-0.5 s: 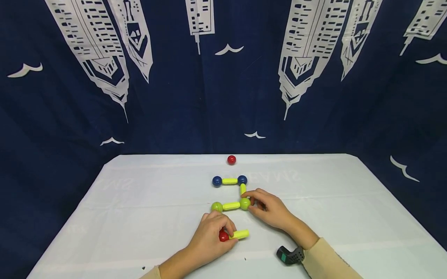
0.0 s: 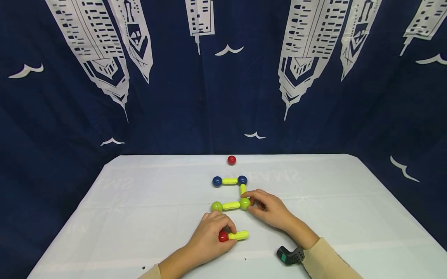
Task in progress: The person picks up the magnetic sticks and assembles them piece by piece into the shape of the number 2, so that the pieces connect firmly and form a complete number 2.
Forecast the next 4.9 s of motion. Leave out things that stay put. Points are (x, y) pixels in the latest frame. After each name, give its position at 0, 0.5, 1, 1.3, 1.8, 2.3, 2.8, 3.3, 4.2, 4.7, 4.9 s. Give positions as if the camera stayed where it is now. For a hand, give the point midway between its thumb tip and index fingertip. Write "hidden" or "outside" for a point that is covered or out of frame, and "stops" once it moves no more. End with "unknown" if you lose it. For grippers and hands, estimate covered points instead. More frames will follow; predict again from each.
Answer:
left hand: (240, 238) (240, 239) (242, 238) (241, 232) (224, 206) stops
right hand: (249, 203) (249, 203) (249, 202) (249, 202) (249, 202) (249, 202) (253, 173) (241, 157) (237, 163) stops

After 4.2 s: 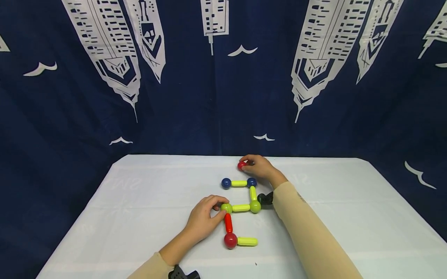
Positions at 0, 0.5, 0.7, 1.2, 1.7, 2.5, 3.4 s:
red magnetic ball: (242, 166) (243, 165) (244, 163) (254, 188) (266, 230) (267, 237) (266, 239)
left hand: (232, 207) (232, 207) (233, 207) (233, 208) (232, 208) (238, 232) (241, 242)
right hand: (246, 165) (247, 164) (248, 163) (258, 189) (269, 229) (270, 237) (270, 238)

